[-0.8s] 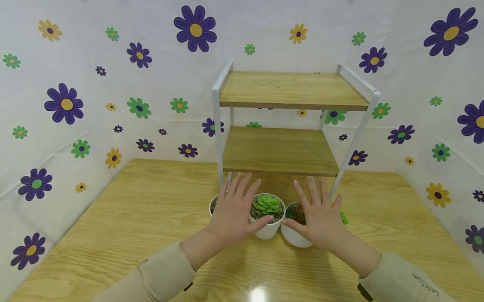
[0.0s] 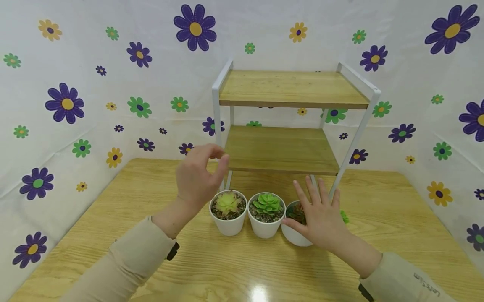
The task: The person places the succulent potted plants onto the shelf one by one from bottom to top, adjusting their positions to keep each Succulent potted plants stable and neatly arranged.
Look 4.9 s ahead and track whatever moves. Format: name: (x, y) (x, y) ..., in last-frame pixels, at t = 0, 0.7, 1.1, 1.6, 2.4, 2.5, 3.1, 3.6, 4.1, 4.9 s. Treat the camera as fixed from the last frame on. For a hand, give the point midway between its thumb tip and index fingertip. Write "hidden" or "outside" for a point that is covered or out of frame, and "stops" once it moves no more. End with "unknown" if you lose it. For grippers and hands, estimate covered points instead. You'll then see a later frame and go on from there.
small round white pot with green succulent: (343, 219) (343, 219) (343, 219) (343, 219) (343, 219) (343, 219) (333, 220) (333, 220) (339, 216) (315, 175)
left hand: (219, 155) (193, 101) (198, 81) (214, 84) (212, 89) stops

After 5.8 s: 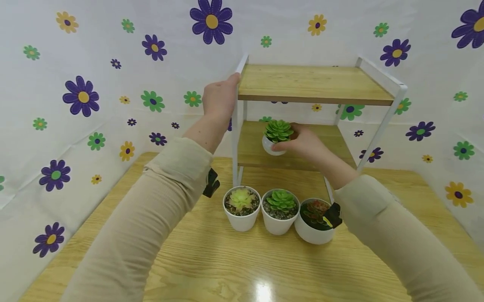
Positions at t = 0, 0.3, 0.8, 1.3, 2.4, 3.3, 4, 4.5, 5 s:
small round white pot with green succulent: (277, 138) (272, 136) (265, 140) stops
wide white pot with reddish succulent: (314, 221) (314, 221) (314, 221) (314, 221) (314, 221) (314, 221) (318, 220) (317, 220) (324, 217)
right hand: (268, 138) (265, 136) (258, 142) (259, 145) (305, 175) (314, 204) (308, 211) (308, 211) (315, 209)

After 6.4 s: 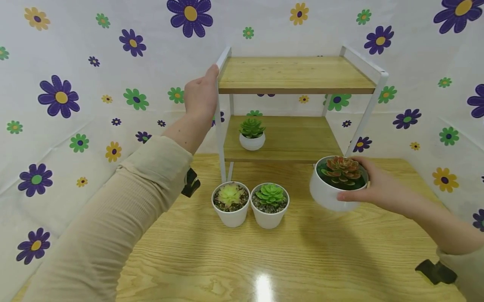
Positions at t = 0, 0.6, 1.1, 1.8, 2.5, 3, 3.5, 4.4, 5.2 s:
wide white pot with reddish succulent: (338, 182) (326, 146) (313, 132) (306, 129) stops
right hand: (328, 173) (317, 139) (302, 124) (300, 122) (301, 127) (303, 132) (310, 144) (284, 188) (266, 199)

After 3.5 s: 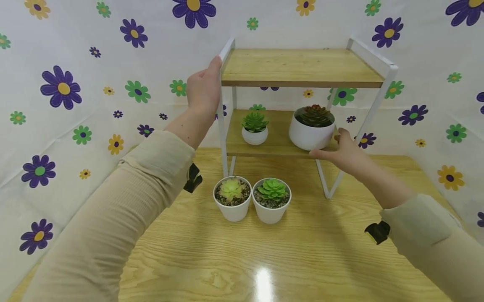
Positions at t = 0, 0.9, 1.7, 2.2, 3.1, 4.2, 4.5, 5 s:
tall white pot with bright green succulent: (271, 200) (271, 200) (271, 202) (270, 202) (270, 203) (274, 200) (281, 193) (302, 153)
right hand: (313, 139) (287, 183) (268, 195) (265, 195) (265, 196) (267, 192) (274, 185) (295, 144)

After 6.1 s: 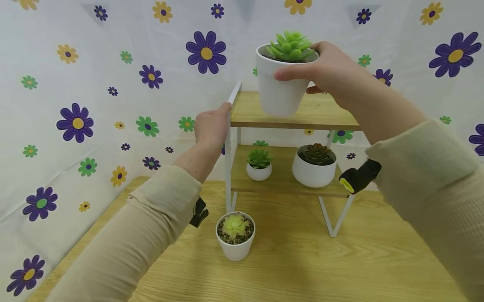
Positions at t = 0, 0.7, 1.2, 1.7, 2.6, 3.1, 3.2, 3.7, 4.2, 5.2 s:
tall white pot with bright green succulent: (285, 75) (270, 83) stops
tall white pot with yellow-green succulent: (236, 235) (236, 235) (236, 235) (236, 235) (236, 235) (236, 235) (236, 235) (236, 235) (235, 234) (249, 237)
right hand: (279, 69) (258, 78) (268, 89) (284, 109) (268, 203) (255, 219) (253, 220) (240, 226) (232, 225) (243, 226)

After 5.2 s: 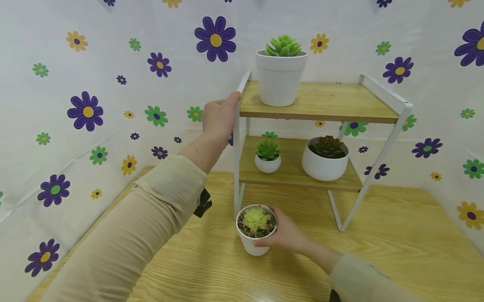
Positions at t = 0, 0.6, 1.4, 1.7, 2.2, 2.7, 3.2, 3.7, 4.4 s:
tall white pot with yellow-green succulent: (256, 229) (281, 228) (309, 223) (319, 217) (348, 193) (368, 154) (381, 105) (380, 78) (363, 71)
right hand: (250, 218) (274, 218) (299, 209) (309, 203) (339, 175) (358, 135) (367, 92) (364, 69) (348, 60)

